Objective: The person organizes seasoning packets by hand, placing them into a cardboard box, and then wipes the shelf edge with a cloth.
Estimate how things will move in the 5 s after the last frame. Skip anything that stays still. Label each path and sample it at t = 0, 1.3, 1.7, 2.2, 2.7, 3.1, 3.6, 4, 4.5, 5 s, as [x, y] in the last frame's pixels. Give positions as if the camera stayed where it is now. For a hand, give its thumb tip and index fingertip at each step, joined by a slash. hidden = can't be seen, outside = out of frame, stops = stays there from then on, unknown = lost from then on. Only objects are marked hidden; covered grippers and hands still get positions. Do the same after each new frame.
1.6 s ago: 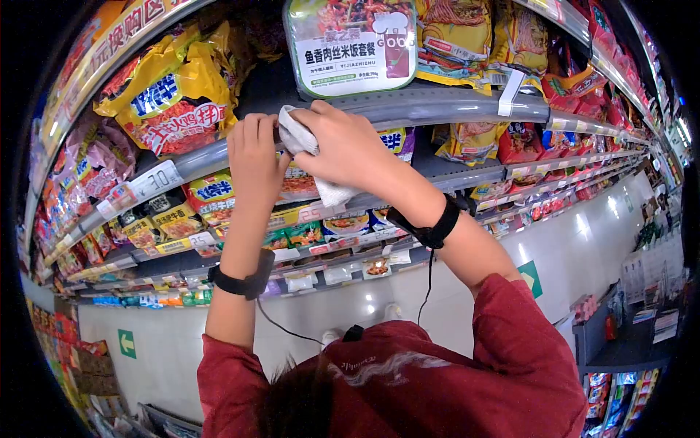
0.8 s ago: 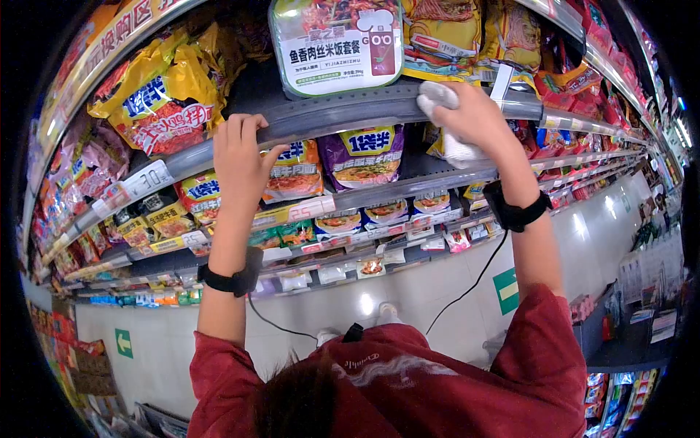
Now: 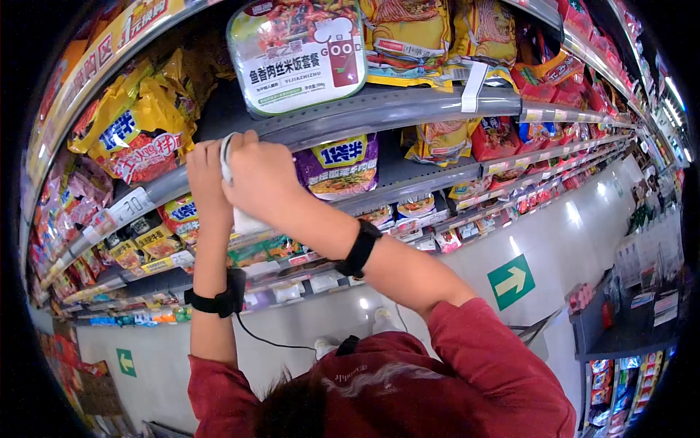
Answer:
white cleaning cloth: [236, 184] [444, 129] [382, 140] [466, 130] [414, 135] [394, 142] [471, 129] [463, 131] [456, 126] [490, 130]
left hand: [234, 159]/[224, 139] [256, 162]/[234, 139] [363, 138]/[360, 103] [376, 125]/[371, 102] [376, 125]/[371, 103] [365, 131]/[366, 103] [376, 125]/[367, 105] unknown
right hand: [233, 175]/[240, 151] [440, 117]/[450, 98] [379, 136]/[387, 104] [466, 115]/[465, 97] [413, 128]/[423, 98] [391, 135]/[397, 102] [464, 135]/[487, 95] [456, 135]/[471, 98] [452, 135]/[458, 95] [489, 130]/[494, 103]

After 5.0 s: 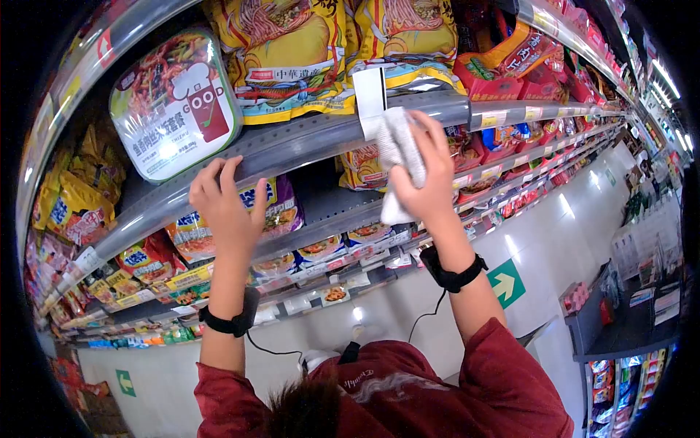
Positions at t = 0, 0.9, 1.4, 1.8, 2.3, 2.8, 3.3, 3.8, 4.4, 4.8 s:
white cleaning cloth: [400, 160] [430, 137] [434, 143] [436, 144] [429, 125] [451, 116] [470, 132] [463, 118] [384, 140] [253, 186]
white clip-on price tag: [371, 102] [371, 102] [376, 99] [375, 89] [373, 80] [372, 80] [371, 82] [371, 87] [370, 103] [370, 103]
left hand: [258, 177]/[239, 154] [385, 149]/[384, 109] [384, 152]/[382, 114] [399, 143]/[398, 108] [396, 134]/[394, 100] [399, 138]/[399, 107] [396, 137]/[398, 106] [398, 142]/[397, 109] [375, 196]/[391, 161] [289, 220]/[262, 203]
right hand: [400, 159]/[405, 119] [426, 128]/[421, 97] [433, 138]/[428, 105] [437, 141]/[434, 107] [432, 121]/[419, 96] [451, 112]/[440, 94] [426, 117]/[426, 104] [467, 118]/[457, 94] [380, 152]/[397, 118] [264, 206]/[254, 162]

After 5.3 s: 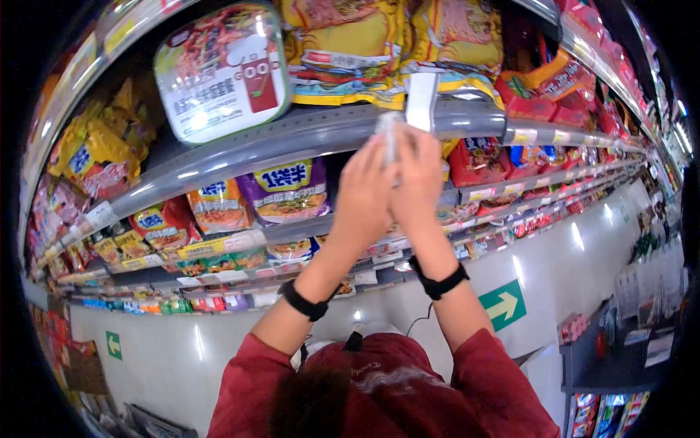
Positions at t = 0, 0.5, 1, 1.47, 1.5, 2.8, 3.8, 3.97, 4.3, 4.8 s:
white cleaning cloth: [388, 140] [328, 145] [154, 200] [104, 231] [103, 232] [192, 327] [210, 328] [207, 332] [202, 329] [195, 329]
left hand: [396, 187]/[397, 158] [330, 193]/[333, 162] [174, 230]/[157, 213] [121, 263]/[108, 243] [120, 266]/[107, 245] [184, 320]/[183, 315] [188, 323]/[186, 315] [184, 323]/[181, 313] [178, 321]/[178, 317] [170, 319]/[168, 315]
right hand: [392, 159]/[398, 121] [328, 155]/[329, 120] [166, 213]/[147, 184] [109, 235]/[97, 212] [107, 237]/[95, 214] [197, 334]/[188, 304] [229, 334]/[234, 322] [225, 331]/[230, 319] [221, 329]/[225, 316] [219, 322]/[221, 315]

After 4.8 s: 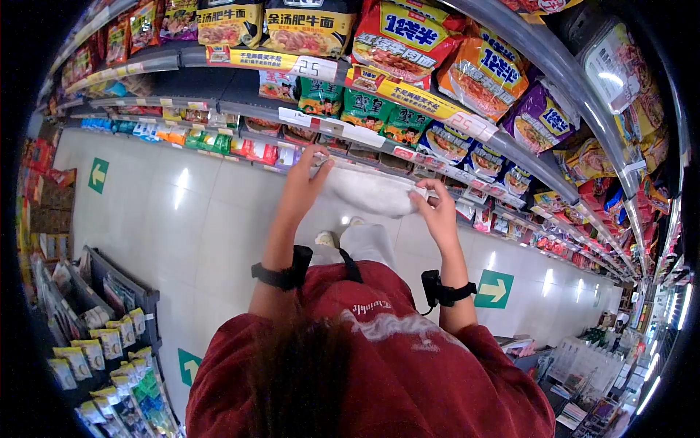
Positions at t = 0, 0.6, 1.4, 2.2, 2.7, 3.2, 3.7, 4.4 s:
white cleaning cloth: [370, 188] [378, 187] [379, 193] [384, 202] [387, 202] [374, 194] [372, 170] [366, 198]
left hand: [331, 160]/[324, 152] [329, 168]/[332, 166] [338, 197]/[328, 188] [342, 190]/[326, 183] [353, 180]/[347, 170] [334, 163]/[332, 159] [324, 140]/[322, 136] [348, 138]/[357, 152]
right hand: [414, 193]/[419, 185] [429, 186]/[432, 185] [432, 192]/[436, 190] [437, 201]/[440, 196] [436, 206]/[438, 201] [431, 189]/[433, 186] [430, 168]/[429, 167] [395, 182]/[397, 169]

